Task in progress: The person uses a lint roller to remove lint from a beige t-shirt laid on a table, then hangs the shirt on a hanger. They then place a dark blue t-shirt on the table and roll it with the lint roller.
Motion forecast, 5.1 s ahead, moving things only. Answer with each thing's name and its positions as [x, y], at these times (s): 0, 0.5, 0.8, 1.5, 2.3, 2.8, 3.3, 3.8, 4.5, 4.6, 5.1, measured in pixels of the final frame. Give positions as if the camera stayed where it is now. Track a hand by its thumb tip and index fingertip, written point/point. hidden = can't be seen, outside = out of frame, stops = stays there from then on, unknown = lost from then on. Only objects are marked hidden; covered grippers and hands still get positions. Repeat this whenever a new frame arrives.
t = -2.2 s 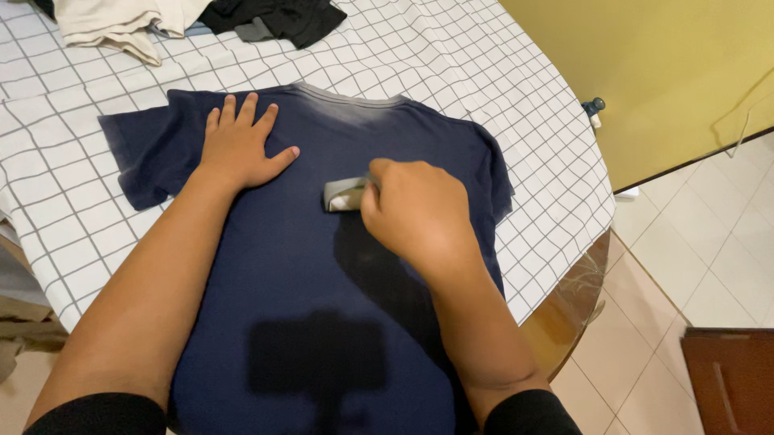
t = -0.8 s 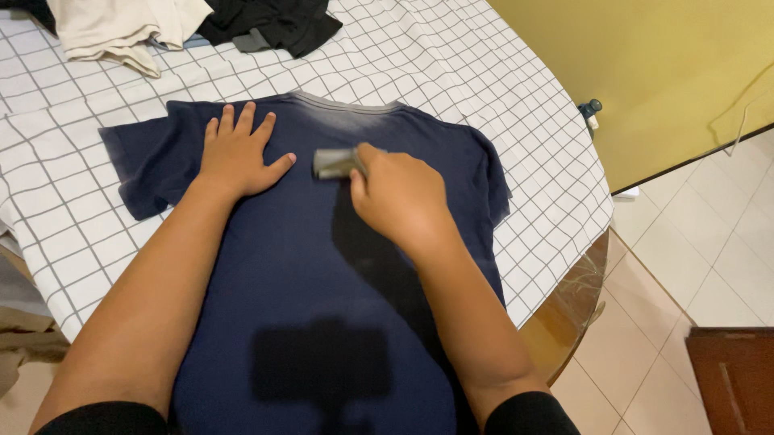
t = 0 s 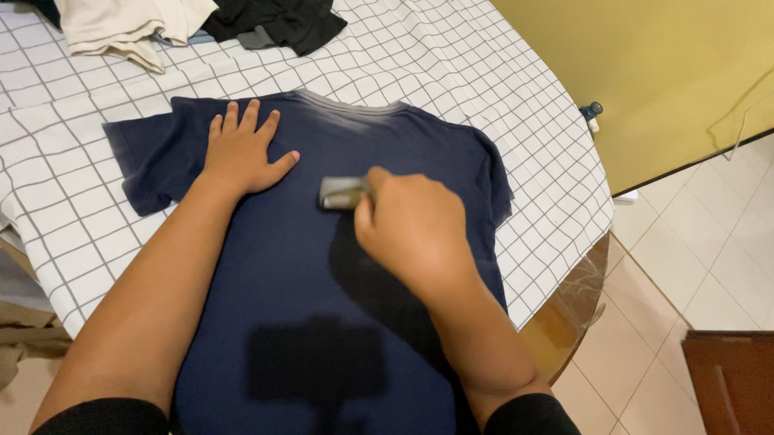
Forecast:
gray lint roller: [352, 193] [354, 135] [348, 110] [346, 200] [348, 131] [340, 193] [329, 111] [380, 186] [362, 136] [376, 142] [449, 178]
left hand: [294, 157]/[273, 111] [280, 150]/[272, 110] stops
right hand: [364, 194]/[375, 197] [352, 166]/[362, 143] [344, 158]/[356, 119] [354, 202]/[365, 199] [351, 153]/[361, 130] [352, 200]/[359, 193] [337, 164]/[339, 120] [407, 187]/[401, 160] [420, 170]/[405, 125] [442, 163]/[427, 129] [515, 171]/[492, 157]

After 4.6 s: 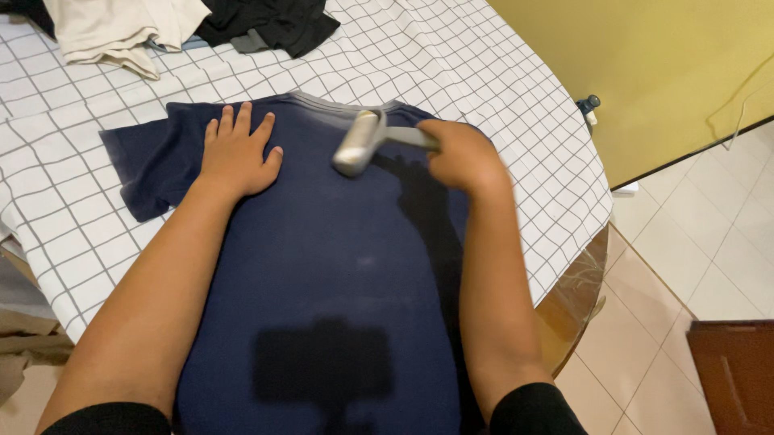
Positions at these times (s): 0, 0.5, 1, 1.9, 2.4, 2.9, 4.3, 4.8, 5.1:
gray lint roller: [373, 140] [447, 175] [346, 164] [400, 153] [322, 143] [388, 167] [437, 166] [325, 169] [406, 170]
left hand: [278, 152]/[269, 113] [278, 151]/[269, 113] [245, 137]/[215, 98] [113, 145]/[71, 127] [269, 152]/[262, 117] [266, 151]/[260, 115] [236, 140]/[238, 111] [270, 156]/[277, 126] [272, 155]/[279, 127]
right hand: [439, 160]/[423, 126] [511, 165]/[488, 152] [414, 166]/[396, 140] [438, 146]/[448, 139] [365, 139]/[374, 134] [425, 154]/[434, 149] [479, 157]/[485, 154] [370, 158]/[375, 156] [451, 163]/[454, 161]

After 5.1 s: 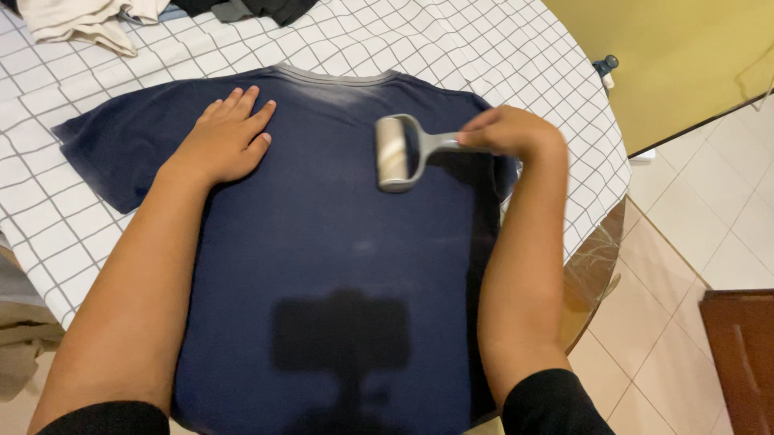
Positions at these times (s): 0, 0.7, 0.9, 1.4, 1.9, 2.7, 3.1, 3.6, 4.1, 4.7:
gray lint roller: [410, 149] [326, 144] [353, 143] [439, 146] [356, 140] [435, 152] [440, 144] [468, 252] [445, 154] [463, 263]
left hand: [266, 135]/[273, 103] [265, 137]/[270, 103] [266, 136]/[271, 102] [265, 137]/[270, 104] [265, 136]/[272, 102] [299, 131]/[296, 96] [386, 139]/[386, 104] [385, 150]/[384, 116] [383, 154]/[382, 120] [376, 154]/[374, 121]
right hand: [460, 141]/[462, 139] [375, 132]/[382, 133] [404, 134]/[409, 134] [486, 134]/[493, 133] [399, 131]/[413, 126] [455, 169]/[469, 143] [442, 171]/[448, 153] [478, 309]/[487, 262] [452, 194]/[457, 155] [472, 329]/[478, 277]

